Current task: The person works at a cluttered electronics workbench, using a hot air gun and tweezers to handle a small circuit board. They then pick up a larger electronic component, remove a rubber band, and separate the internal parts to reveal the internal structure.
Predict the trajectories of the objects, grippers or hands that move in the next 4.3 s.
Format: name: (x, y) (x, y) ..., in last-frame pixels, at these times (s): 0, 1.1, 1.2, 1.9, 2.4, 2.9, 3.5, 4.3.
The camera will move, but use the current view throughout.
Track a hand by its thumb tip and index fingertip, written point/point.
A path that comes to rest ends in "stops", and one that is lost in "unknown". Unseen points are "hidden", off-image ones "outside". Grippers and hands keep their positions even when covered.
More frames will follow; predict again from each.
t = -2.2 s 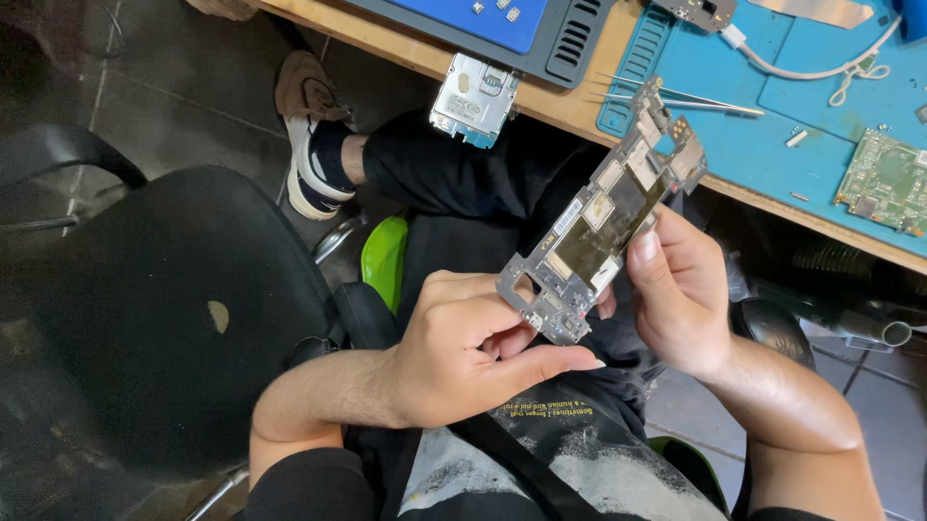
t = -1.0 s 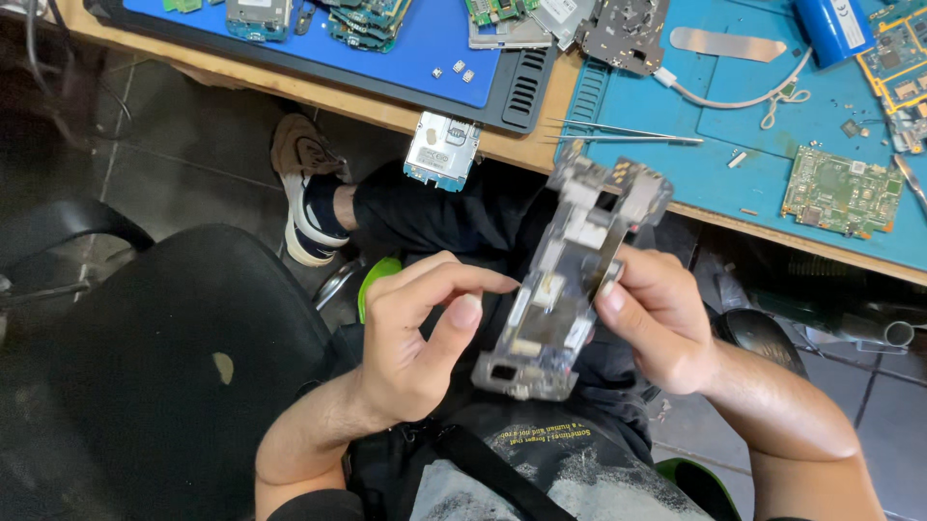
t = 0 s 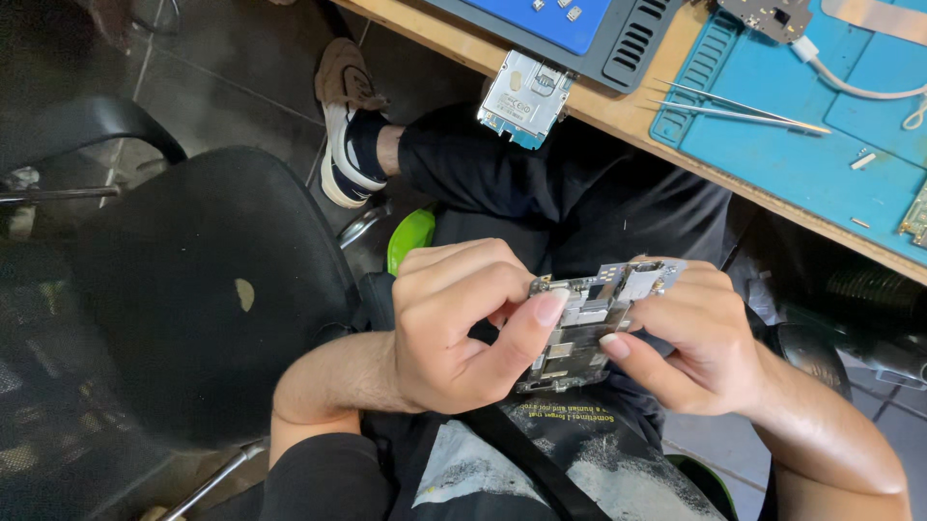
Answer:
long dark phone circuit board: (579, 330) (587, 332) (588, 331) (592, 352) (590, 351) (591, 351) (588, 352) (585, 304)
left hand: (553, 299)/(518, 330) (554, 300)/(512, 328) (551, 296)/(509, 329) (560, 299)/(513, 343) (558, 293)/(510, 334) (560, 295)/(509, 339) (560, 293)/(504, 335) (546, 253)/(520, 300)
right hand: (614, 346)/(631, 354) (621, 353)/(647, 363) (622, 353)/(637, 360) (632, 320)/(615, 317) (641, 318)/(625, 326) (645, 313)/(623, 326) (643, 308)/(624, 330) (604, 322)/(605, 329)

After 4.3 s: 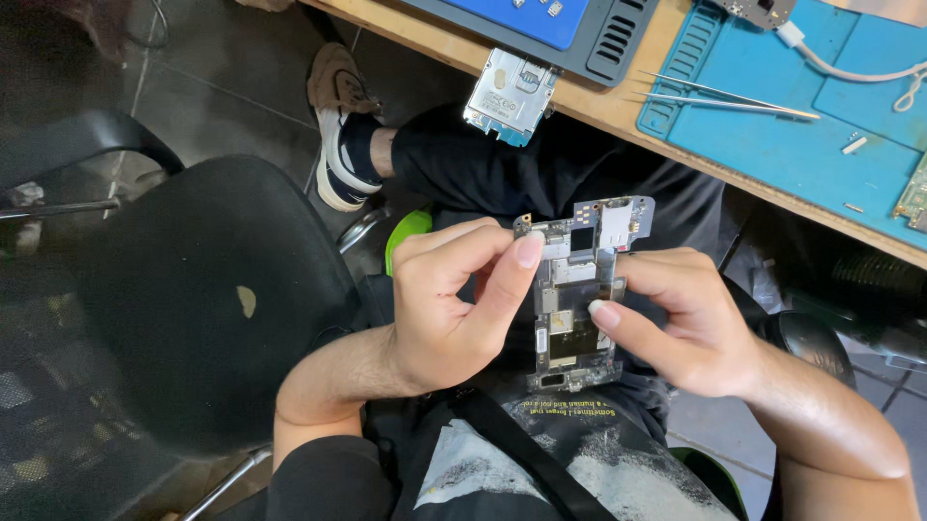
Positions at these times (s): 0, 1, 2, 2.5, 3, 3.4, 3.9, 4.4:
long dark phone circuit board: (577, 297) (588, 295) (594, 304) (667, 261) outside outside (693, 303) (678, 258)
left hand: (533, 247)/(510, 295) (582, 297)/(529, 307) (595, 322)/(536, 305) (605, 339)/(596, 257) (576, 326)/(579, 317) (584, 324)/(580, 314) (606, 298)/(593, 220) (592, 255)/(592, 209)
right hand: (598, 315)/(600, 321) (592, 324)/(610, 332) (615, 323)/(601, 324) (672, 245)/(634, 298) (722, 263)/(728, 306) (733, 300)/(736, 326) (630, 358)/(643, 378) (618, 340)/(631, 369)

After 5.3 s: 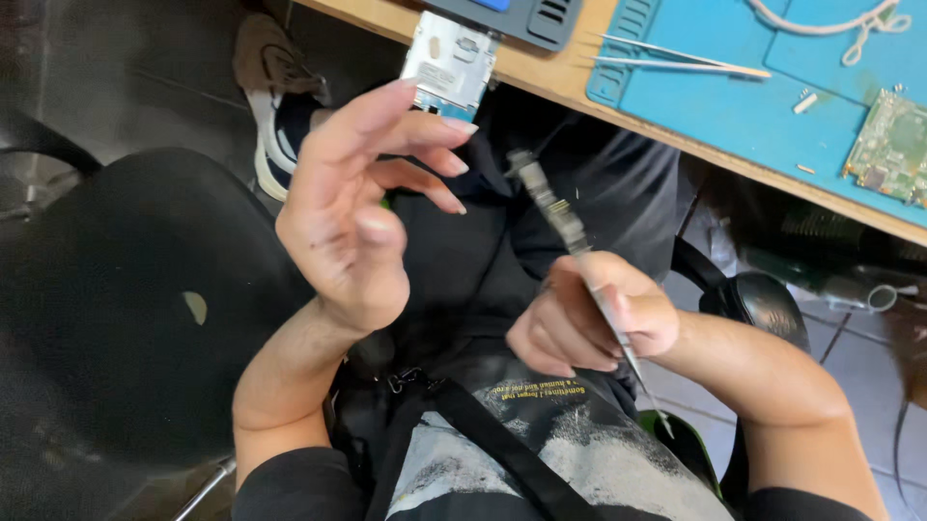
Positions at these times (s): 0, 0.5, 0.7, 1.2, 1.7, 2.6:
long dark phone circuit board: (587, 271) (529, 182) (531, 173) (546, 95) (548, 68) (555, 86)
left hand: (378, 231)/(402, 105) (346, 115)/(402, 146) (347, 95)/(394, 131) (356, 100)/(400, 138) (376, 112)/(407, 141) outside
right hand: (614, 311)/(561, 280) (560, 202)/(557, 209) (552, 196)/(542, 196) (557, 167)/(552, 149) (552, 176)/(557, 134) (490, 227)/(516, 260)

